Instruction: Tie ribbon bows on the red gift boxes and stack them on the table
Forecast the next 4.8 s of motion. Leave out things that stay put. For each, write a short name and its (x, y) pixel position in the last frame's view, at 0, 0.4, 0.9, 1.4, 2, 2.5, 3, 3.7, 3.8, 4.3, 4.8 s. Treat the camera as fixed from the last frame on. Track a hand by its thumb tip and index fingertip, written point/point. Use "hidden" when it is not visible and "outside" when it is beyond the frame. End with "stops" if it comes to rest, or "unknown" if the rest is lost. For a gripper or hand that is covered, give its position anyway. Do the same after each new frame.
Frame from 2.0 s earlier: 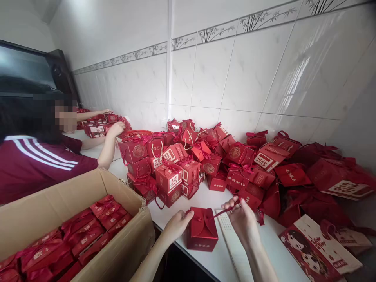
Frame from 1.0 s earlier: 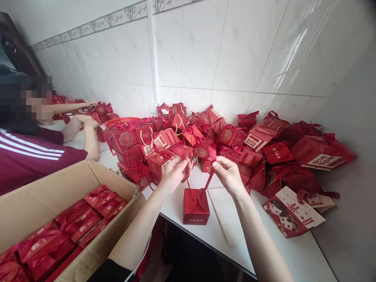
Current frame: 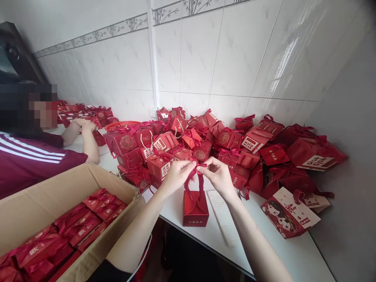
left hand: (198, 162)/(197, 174) (192, 160)/(196, 166) (196, 167)/(195, 177) (199, 172)/(199, 180) (179, 169)/(187, 171) (159, 197)/(161, 202) (185, 201)/(185, 202) (183, 200)/(175, 208) (183, 200)/(174, 208) (188, 197)/(185, 205) (187, 200)/(191, 205)
right hand: (197, 168)/(204, 170) (196, 183)/(193, 187) (203, 174)/(197, 174) (200, 178)/(198, 173) (213, 170)/(219, 169) (246, 203)/(253, 210) (207, 197)/(207, 200) (208, 201)/(212, 208) (208, 202)/(213, 209) (197, 198)/(194, 200) (197, 196)/(192, 196)

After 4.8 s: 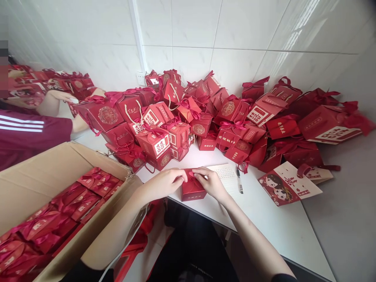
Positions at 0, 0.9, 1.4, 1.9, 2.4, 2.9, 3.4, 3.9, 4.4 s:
left hand: (184, 179)/(188, 184) (197, 172)/(204, 175) (191, 172)/(193, 173) (194, 177)/(195, 179) (192, 173)/(195, 181) (192, 171)/(196, 179) (186, 172)/(188, 178) (187, 177)/(188, 182) (187, 179)/(188, 182)
right hand: (195, 174)/(189, 174) (195, 176)/(197, 174) (195, 176)/(203, 177) (197, 175)/(202, 177) (196, 174)/(201, 177) (198, 181)/(196, 180) (207, 181)/(202, 182) (211, 183)/(203, 182) (201, 179)/(207, 191)

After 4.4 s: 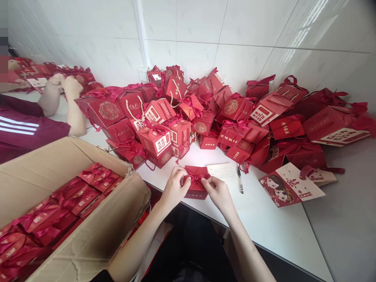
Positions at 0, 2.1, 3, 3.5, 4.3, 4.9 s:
left hand: (188, 177)/(188, 180) (182, 175)/(179, 173) (195, 179)/(196, 179) (199, 177)/(198, 180) stops
right hand: (202, 177)/(208, 190) (215, 159)/(216, 166) (188, 160)/(189, 164) (211, 180)/(212, 187) (207, 165)/(207, 161) (187, 164)/(188, 165)

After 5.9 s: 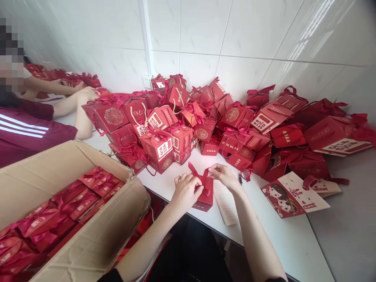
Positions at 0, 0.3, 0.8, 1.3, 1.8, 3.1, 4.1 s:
small red gift box with gold lettering: (204, 194) (203, 194) (201, 190) (201, 191) (202, 190) (188, 192) (197, 188)
left hand: (200, 186)/(199, 188) (200, 186)/(200, 188) (195, 187)/(187, 192) (195, 187)/(189, 193) (194, 186)/(189, 193) (178, 183)/(177, 187) (191, 191)/(189, 194)
right hand: (206, 168)/(210, 171) (208, 162)/(212, 165) (226, 182)/(226, 192) (210, 187)/(215, 198) (217, 186)/(220, 196) (201, 195)/(202, 192) (197, 202)/(213, 172)

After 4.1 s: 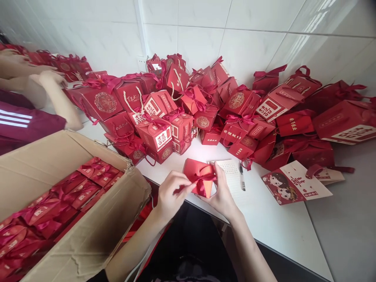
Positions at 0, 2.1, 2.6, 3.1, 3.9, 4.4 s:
small red gift box with gold lettering: (199, 179) outside hidden hidden hidden hidden
black and clear pen: (242, 176) (242, 176) (242, 176) (243, 171) (249, 169) (247, 169)
left hand: (192, 182)/(190, 185) outside unknown

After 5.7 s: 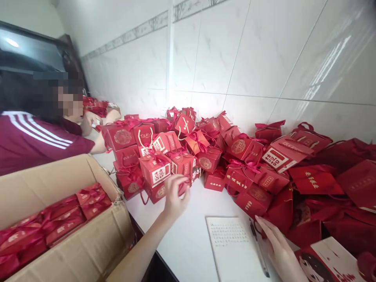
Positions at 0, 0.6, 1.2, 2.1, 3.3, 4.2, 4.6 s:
red gift box with white double-happiness label: (156, 171) (178, 207) (200, 235) (206, 244) (190, 254) (194, 257) (194, 260)
left hand: (186, 185)/(186, 177) (178, 237)/(163, 187) (192, 245)/(186, 268) (166, 223)/(160, 236) (167, 173)/(171, 176) (188, 249)/(172, 256) (184, 250)/(172, 249)
right hand: (269, 238)/(254, 222) (248, 239)/(243, 234) (220, 217)/(214, 229) (234, 234)/(239, 249) (267, 215)/(254, 241) (213, 253)/(222, 272) (214, 271)/(221, 278)

